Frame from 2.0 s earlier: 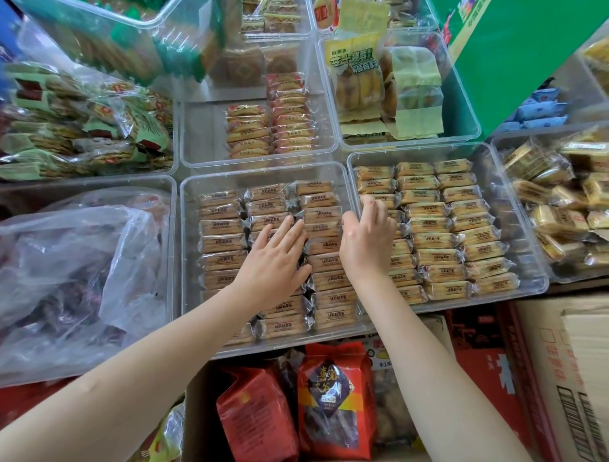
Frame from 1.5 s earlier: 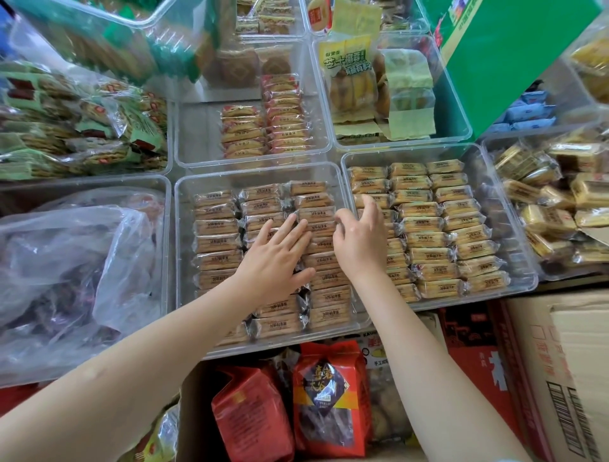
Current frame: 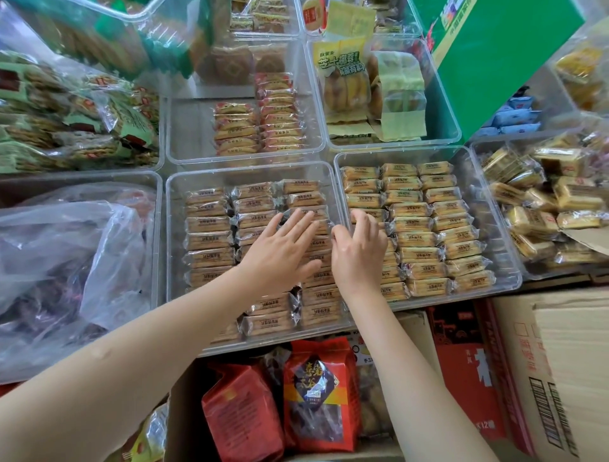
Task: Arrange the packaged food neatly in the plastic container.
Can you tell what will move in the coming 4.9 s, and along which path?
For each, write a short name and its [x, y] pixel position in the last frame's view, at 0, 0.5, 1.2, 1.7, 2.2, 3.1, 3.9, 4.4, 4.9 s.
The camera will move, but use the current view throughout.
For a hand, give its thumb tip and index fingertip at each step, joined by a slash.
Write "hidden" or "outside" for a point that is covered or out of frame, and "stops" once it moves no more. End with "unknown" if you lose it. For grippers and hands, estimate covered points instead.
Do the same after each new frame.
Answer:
left hand: [322, 258]/[318, 217] [322, 263]/[317, 220] [323, 290]/[314, 240] [326, 305]/[321, 252] [324, 313]/[321, 268] [321, 330]/[313, 293] [310, 339]/[312, 308] [313, 338]/[310, 310] [317, 287]/[312, 245]
right hand: [341, 240]/[341, 238] [342, 242]/[339, 244] [335, 258]/[342, 256] [346, 257]/[345, 257] [347, 275]/[348, 271] [347, 301]/[342, 294] [355, 307]/[360, 309] [350, 295]/[368, 273] [326, 283]/[333, 251]

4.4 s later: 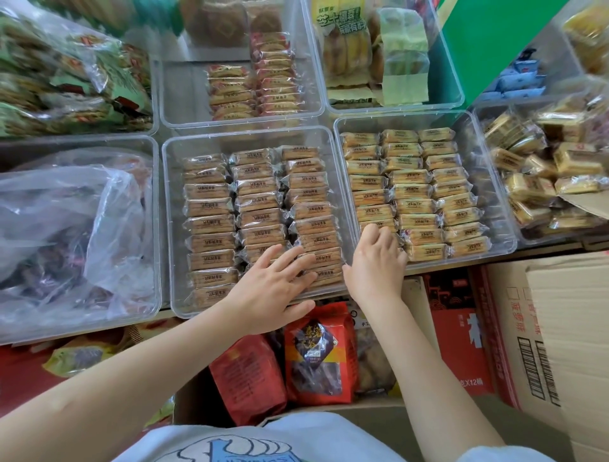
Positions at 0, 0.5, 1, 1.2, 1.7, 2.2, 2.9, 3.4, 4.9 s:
left hand: [314, 299]/[311, 275] [317, 251]/[312, 211] [275, 190]/[261, 160] [278, 193]/[269, 164] [227, 204]/[210, 173] [224, 194]/[210, 170] [227, 213]/[215, 180] [233, 302]/[228, 273] [455, 280]/[452, 248]
right hand: [349, 261]/[368, 238] [326, 249]/[333, 218] [277, 178]/[292, 149] [277, 182]/[293, 153] [242, 198]/[245, 167] [246, 190]/[251, 163] [243, 235]/[247, 192] [265, 287]/[256, 224] [491, 232]/[483, 211]

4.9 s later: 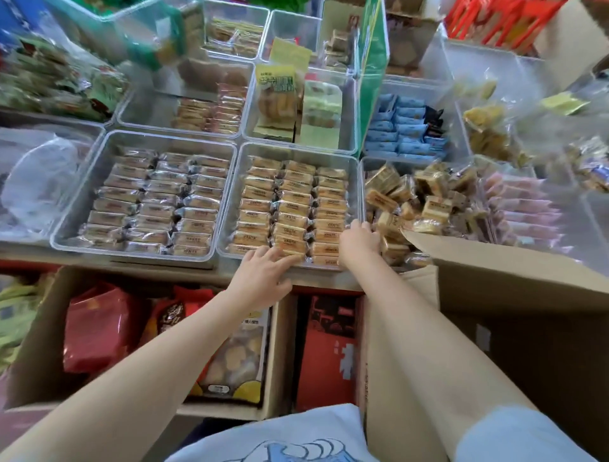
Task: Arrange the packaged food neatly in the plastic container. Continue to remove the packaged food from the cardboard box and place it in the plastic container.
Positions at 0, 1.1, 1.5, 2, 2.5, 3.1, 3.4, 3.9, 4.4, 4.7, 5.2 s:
left hand: [289, 277]/[300, 253] [318, 260]/[320, 236] [324, 258]/[323, 242] [318, 240]/[315, 224] [323, 232]/[320, 221] [319, 231]/[319, 216] [320, 232]/[322, 218] [326, 229]/[326, 218] [322, 220]/[320, 205] [324, 223]/[324, 207] [313, 236]/[314, 216]
right hand: [347, 252]/[349, 235] [341, 246]/[345, 247] [349, 243]/[352, 237] [348, 230]/[350, 231] [349, 223]/[355, 217] [351, 219]/[349, 223] [354, 222]/[355, 223] [347, 218]/[354, 210] [352, 209]/[354, 211] [354, 216]/[351, 215] [343, 227]/[352, 216]

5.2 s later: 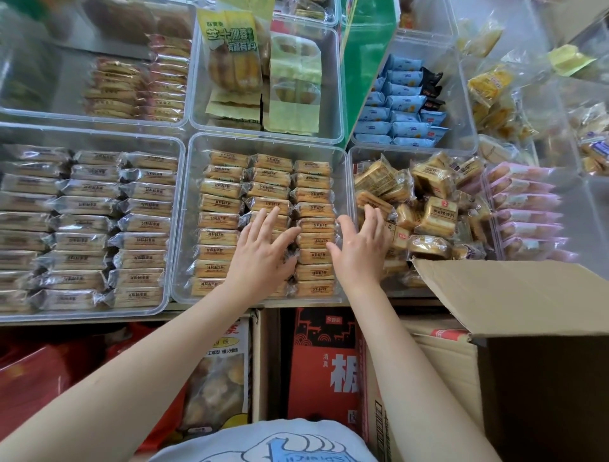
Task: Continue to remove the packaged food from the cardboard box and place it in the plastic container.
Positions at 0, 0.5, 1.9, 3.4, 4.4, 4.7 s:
left hand: [295, 258]/[295, 231] [304, 284]/[302, 264] [308, 303]/[310, 282] [290, 212]/[285, 180] [287, 218]/[280, 186] [287, 218]/[280, 185]
right hand: [330, 243]/[341, 228] [328, 266]/[336, 268] [335, 277]/[341, 278] [309, 224]/[341, 203] [291, 227]/[341, 201] [298, 229]/[341, 202]

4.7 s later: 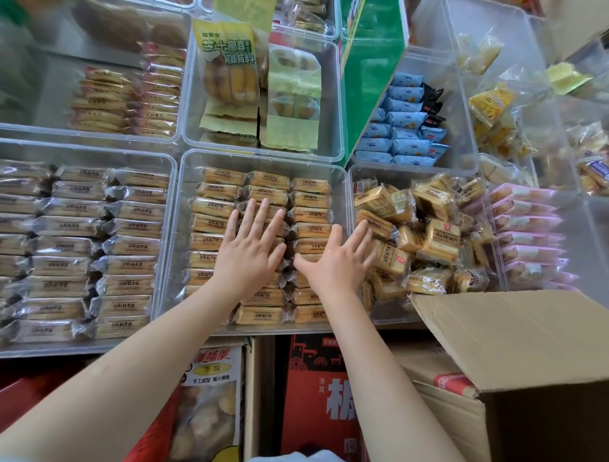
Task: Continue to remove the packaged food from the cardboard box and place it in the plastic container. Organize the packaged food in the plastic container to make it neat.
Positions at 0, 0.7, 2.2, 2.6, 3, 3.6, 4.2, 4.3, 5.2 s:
left hand: [284, 241]/[277, 206] [300, 236]/[297, 212] [262, 209]/[257, 188] [268, 210]/[263, 181] [268, 212]/[261, 181] [265, 214]/[260, 182] [264, 218]/[255, 186] [264, 219]/[255, 186] [260, 241]/[253, 206]
right hand: [296, 251]/[340, 223] [339, 210]/[338, 213] [286, 185]/[293, 179] [283, 177]/[289, 177] [288, 170]/[286, 175] [285, 198]/[288, 191] [281, 195]/[288, 191] [280, 206]/[288, 205] [280, 212]/[287, 213]

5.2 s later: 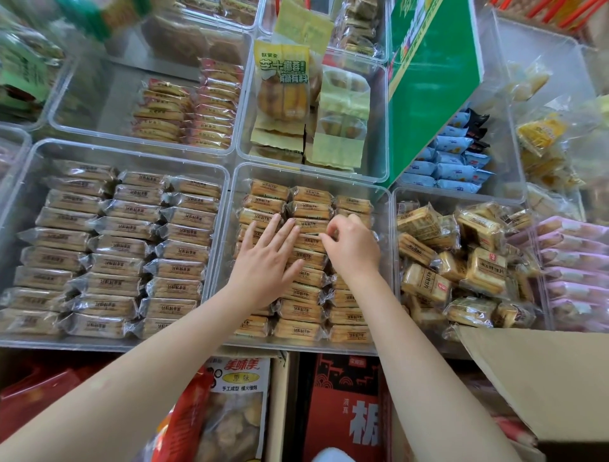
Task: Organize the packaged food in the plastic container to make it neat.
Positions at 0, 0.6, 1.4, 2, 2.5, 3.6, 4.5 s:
left hand: [305, 257]/[297, 221] [308, 263]/[297, 223] [305, 278]/[300, 238] [306, 290]/[301, 249] [299, 301]/[296, 266] [310, 296]/[302, 251] [310, 289]/[300, 247]
right hand: [324, 229]/[330, 230] [333, 229]/[332, 234] [341, 239]/[337, 246] [323, 271]/[330, 270] [330, 262]/[328, 266] [327, 232]/[334, 235] [321, 251]/[334, 260]

